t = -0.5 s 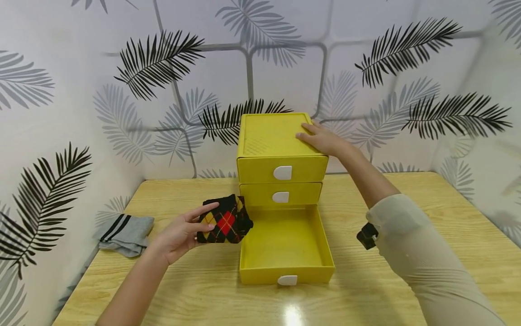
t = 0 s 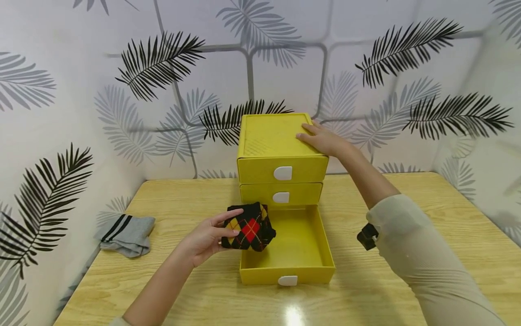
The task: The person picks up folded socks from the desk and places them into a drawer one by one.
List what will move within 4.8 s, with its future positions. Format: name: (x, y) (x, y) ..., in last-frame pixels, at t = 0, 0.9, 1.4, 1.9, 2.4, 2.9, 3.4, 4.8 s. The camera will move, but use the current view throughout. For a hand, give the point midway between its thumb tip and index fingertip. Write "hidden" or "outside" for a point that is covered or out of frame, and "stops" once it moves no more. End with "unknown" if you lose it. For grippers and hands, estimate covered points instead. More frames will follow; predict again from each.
black argyle folded socks: (249, 227) (299, 237) (301, 245) (301, 247) stops
gray folded socks with black stripes: (127, 234) (127, 234) (127, 234) (127, 234) (127, 234) (127, 234) (127, 234) (186, 211)
left hand: (244, 215) (290, 223) (294, 234) (294, 236) (291, 239) (269, 226) (200, 204) (213, 211)

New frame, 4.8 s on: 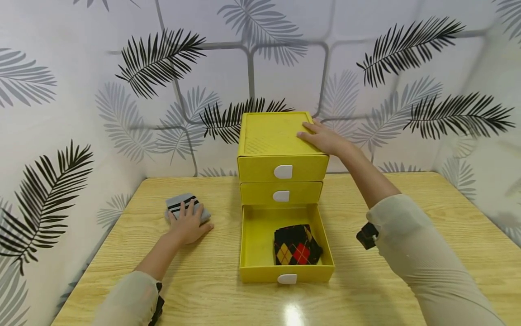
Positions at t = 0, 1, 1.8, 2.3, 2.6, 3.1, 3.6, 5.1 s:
gray folded socks with black stripes: (186, 209) (198, 210) (200, 216) (203, 216) (209, 216) (216, 221) (224, 227) (270, 240)
left hand: (213, 209) (205, 203) (204, 205) (206, 204) (210, 203) (216, 207) (224, 212) (269, 225)

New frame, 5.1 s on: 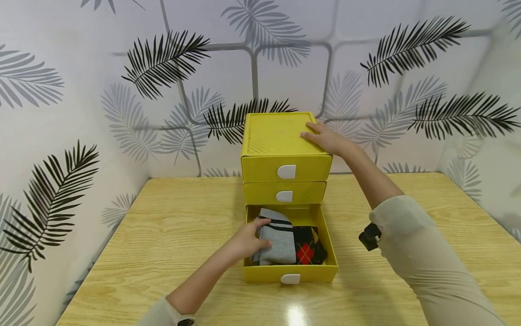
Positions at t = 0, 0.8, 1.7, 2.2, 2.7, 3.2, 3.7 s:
gray folded socks with black stripes: (274, 239) (266, 232) stops
yellow drawer with white pull tab: (289, 248) (289, 248) (289, 248) (288, 238) (287, 232) (285, 227) (285, 221)
left hand: (272, 225) (293, 252) (301, 268) (300, 253) (298, 243) (296, 235) (295, 224)

